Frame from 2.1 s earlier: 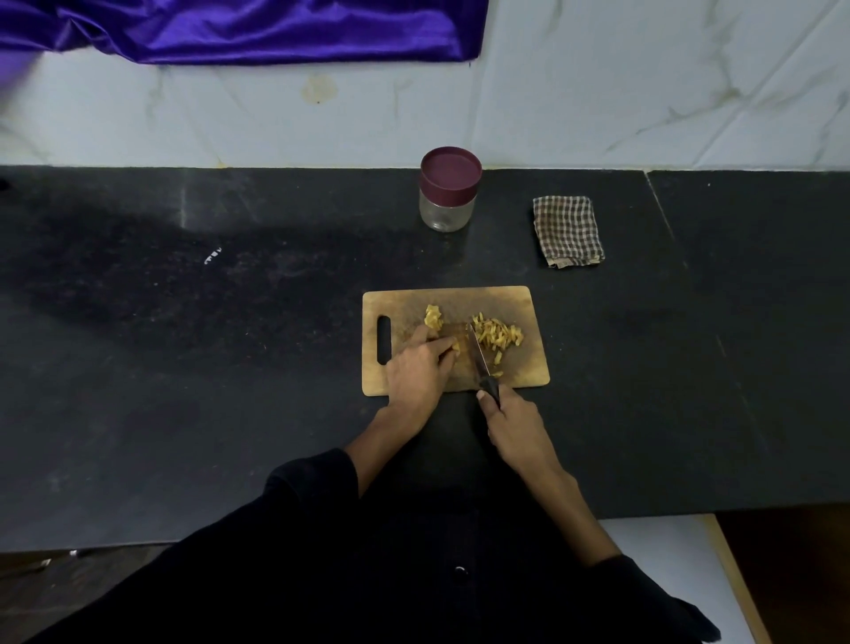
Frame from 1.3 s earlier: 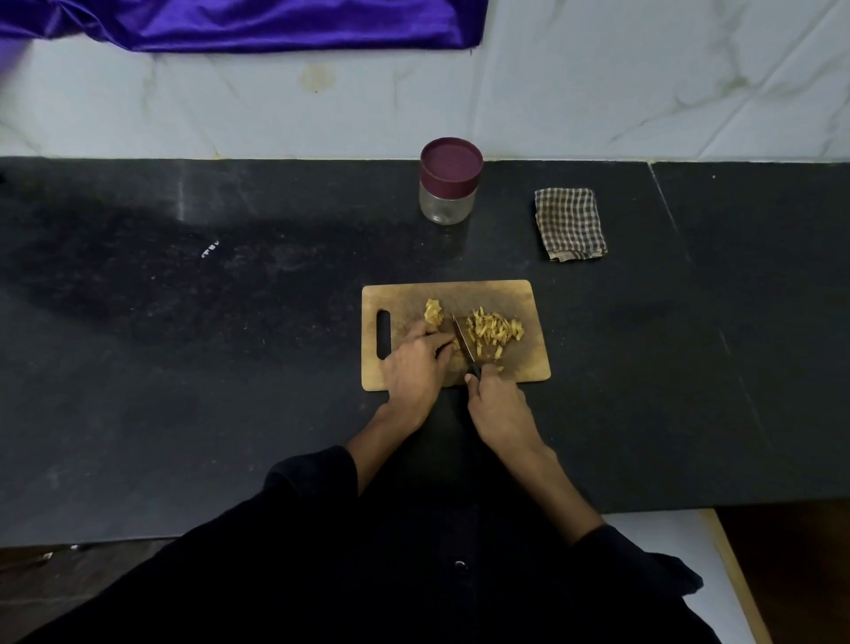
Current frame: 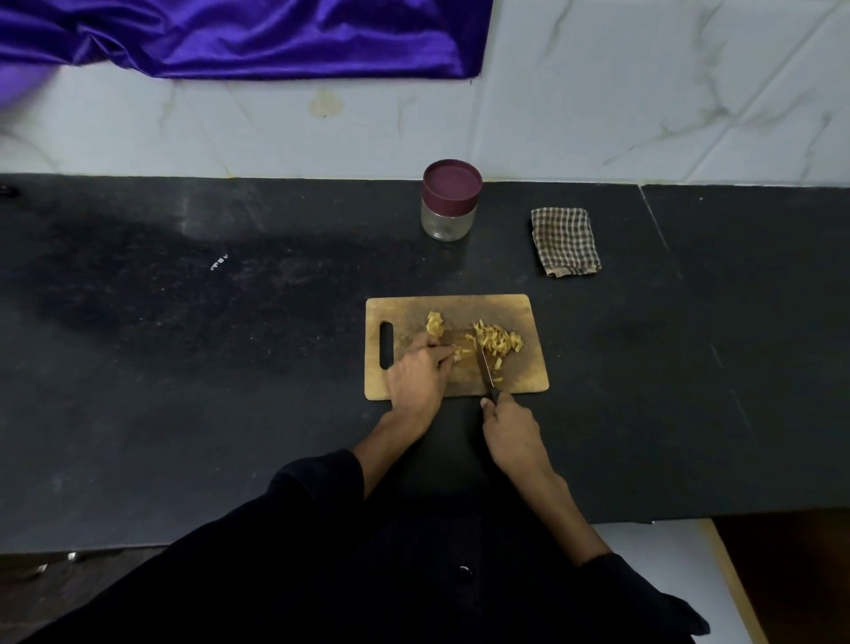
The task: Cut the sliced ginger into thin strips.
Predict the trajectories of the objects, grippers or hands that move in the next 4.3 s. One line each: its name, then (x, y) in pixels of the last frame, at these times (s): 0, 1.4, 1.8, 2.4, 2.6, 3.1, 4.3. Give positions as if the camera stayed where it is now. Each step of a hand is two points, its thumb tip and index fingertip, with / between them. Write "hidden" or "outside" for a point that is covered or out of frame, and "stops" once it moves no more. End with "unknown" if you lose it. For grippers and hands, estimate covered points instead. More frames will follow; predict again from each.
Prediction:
black-handled knife: (489, 377) (480, 369) (472, 369) (467, 372) (466, 372) (477, 371) (484, 367)
left hand: (454, 355)/(453, 347) (453, 355)/(450, 343) (449, 353)/(449, 344) (448, 358)/(449, 352) (447, 365)/(450, 357) (448, 363)/(450, 358) (439, 367)/(446, 353)
right hand: (486, 395)/(490, 405) (477, 386)/(483, 398) (471, 390)/(477, 401) (466, 394)/(474, 399) (466, 397)/(474, 400) (469, 390)/(476, 401) (488, 381)/(495, 385)

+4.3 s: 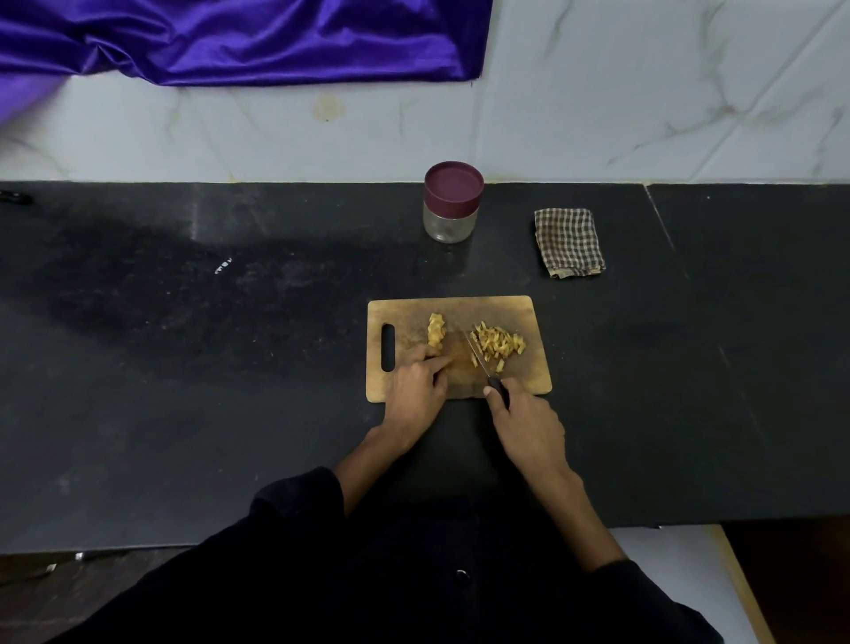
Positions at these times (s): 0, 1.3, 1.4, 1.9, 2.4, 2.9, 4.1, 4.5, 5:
black-handled knife: (486, 369) (478, 347) stops
ginger slice: hidden (423, 360) (421, 360) (418, 354) (448, 358) stops
left hand: (440, 369)/(448, 356) (426, 363)/(416, 353) (424, 362)/(412, 348) (415, 354)/(415, 345) (443, 353)/(448, 341) (440, 347)/(428, 340) (446, 351)/(450, 345) (446, 356)/(441, 341) (449, 362)/(445, 343)
right hand: (490, 383)/(497, 388) (479, 365)/(476, 368) stops

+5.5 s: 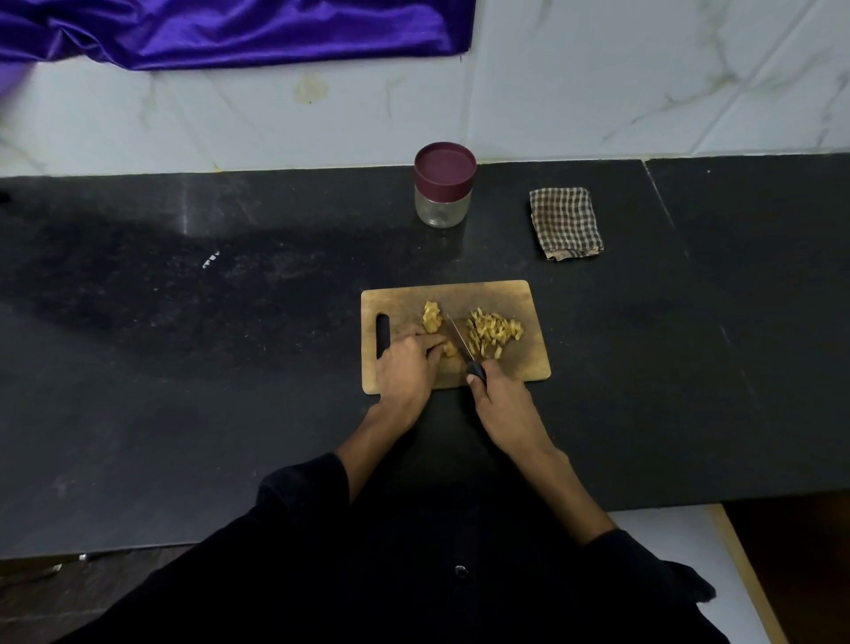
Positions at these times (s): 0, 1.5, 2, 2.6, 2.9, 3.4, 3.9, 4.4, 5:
black-handled knife: (467, 356) (509, 363) (511, 327) (475, 351) (468, 357) (464, 356) (461, 356) (478, 363) (463, 361)
right hand: (470, 373)/(473, 370) (504, 384)/(514, 385) (507, 347)/(511, 354) (474, 367)/(480, 371) (468, 372)/(474, 377) (464, 374)/(471, 380) (461, 375)/(468, 380) (473, 383)/(480, 393) (460, 380)/(467, 390)

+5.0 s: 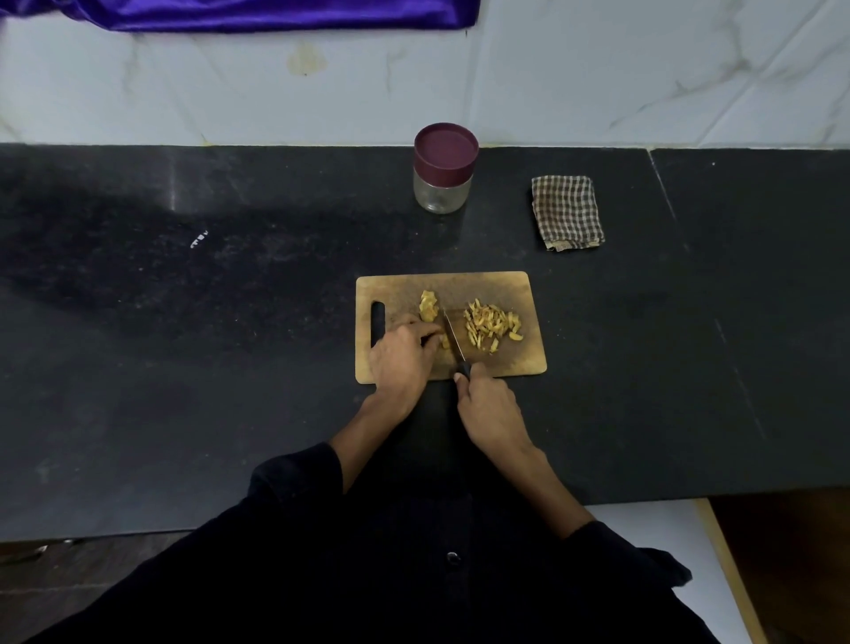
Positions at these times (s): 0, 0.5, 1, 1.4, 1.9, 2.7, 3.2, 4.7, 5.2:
black-handled knife: (458, 352) (457, 352) (455, 354) (458, 363) (473, 355) (457, 359) (454, 360) (460, 362) (483, 355)
left hand: (437, 335)/(437, 325) (439, 335)/(441, 329) (440, 335)/(439, 328) (440, 337)/(442, 332) (441, 336)/(444, 330) (422, 355)/(437, 333) (425, 360)/(436, 346) (417, 350)/(429, 329) (417, 349)/(427, 328)
right hand: (455, 372)/(461, 381) (456, 374)/(462, 380) (458, 382)/(465, 386) (461, 385)/(466, 388) (468, 373)/(473, 386) (454, 380)/(463, 390) (456, 386)/(461, 388) (456, 384)/(462, 390) (480, 375)/(487, 385)

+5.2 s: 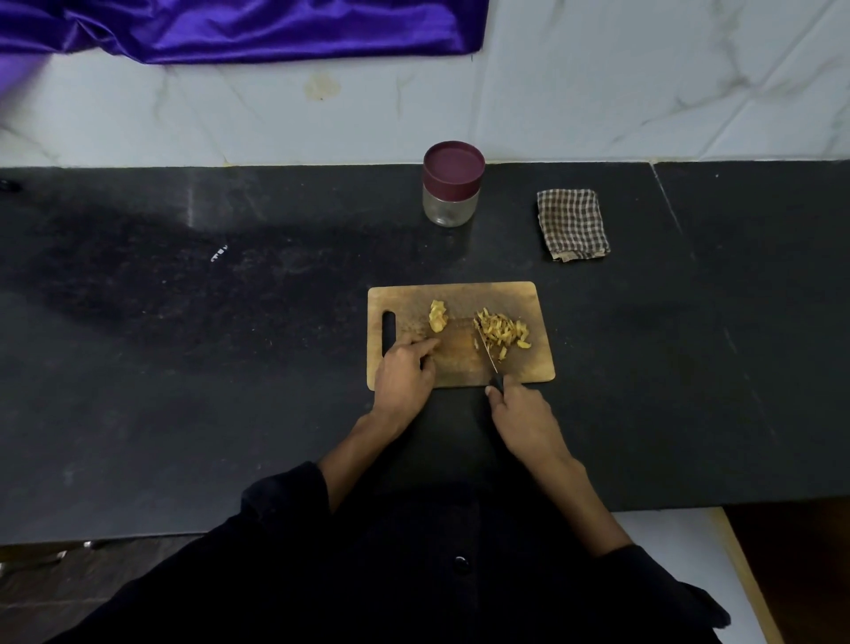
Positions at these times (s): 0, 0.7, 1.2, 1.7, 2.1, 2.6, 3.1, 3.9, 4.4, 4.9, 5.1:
black-handled knife: (491, 363) (485, 355) (494, 361) (506, 366) (478, 329) stops
left hand: (427, 357)/(436, 337) (426, 356)/(435, 335) (452, 338)/(471, 312) (443, 332)/(457, 305) (430, 328)/(426, 319) (437, 325)/(428, 321) (424, 332)/(427, 328) (439, 339)/(440, 329) (436, 326)/(434, 309) (436, 322)/(437, 307) (435, 322)/(436, 315)
right hand: (489, 382)/(495, 391) (488, 370)/(495, 373) (495, 378)/(505, 375) (510, 375)/(511, 380) (479, 348)/(477, 353) stops

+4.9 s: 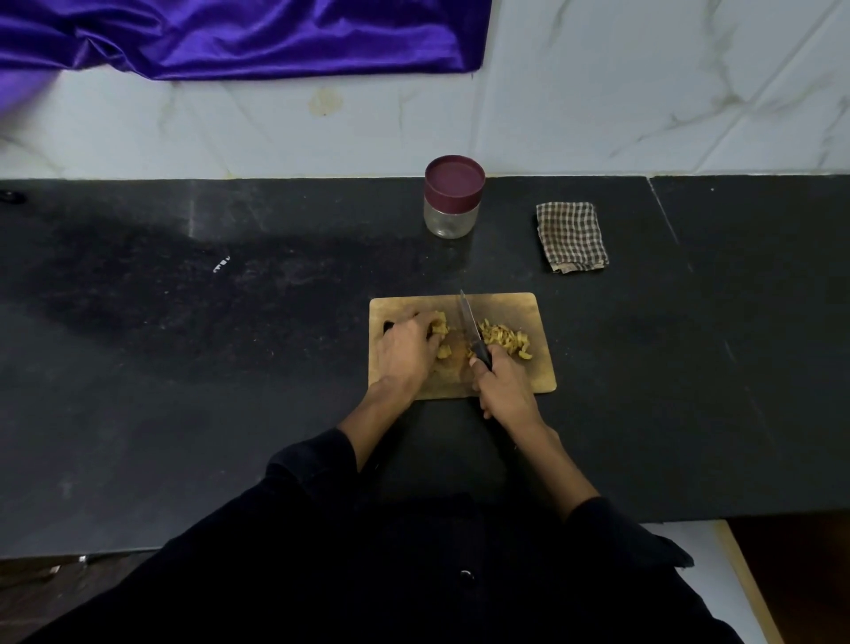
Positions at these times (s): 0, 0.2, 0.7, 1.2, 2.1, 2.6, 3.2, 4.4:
black-handled knife: (475, 337) (476, 338) (476, 338) (476, 338) (492, 339) (461, 361) (459, 362) (461, 370)
ginger slice: (438, 328) (436, 326) (440, 330) (441, 343) (441, 348) hidden hidden hidden
left hand: (438, 333)/(439, 318) (437, 332)/(438, 326) (435, 333)/(441, 331) (441, 341)/(445, 337) (440, 355)/(442, 338) (440, 354)/(440, 335) (441, 353)/(441, 331) (440, 359)/(442, 353)
right hand: (476, 357)/(476, 357) (475, 357)/(476, 358) (475, 357)/(476, 359) (475, 357)/(475, 360) (489, 360)/(485, 360) (460, 382)/(462, 380) (455, 383)/(461, 389) (458, 391)/(463, 397)

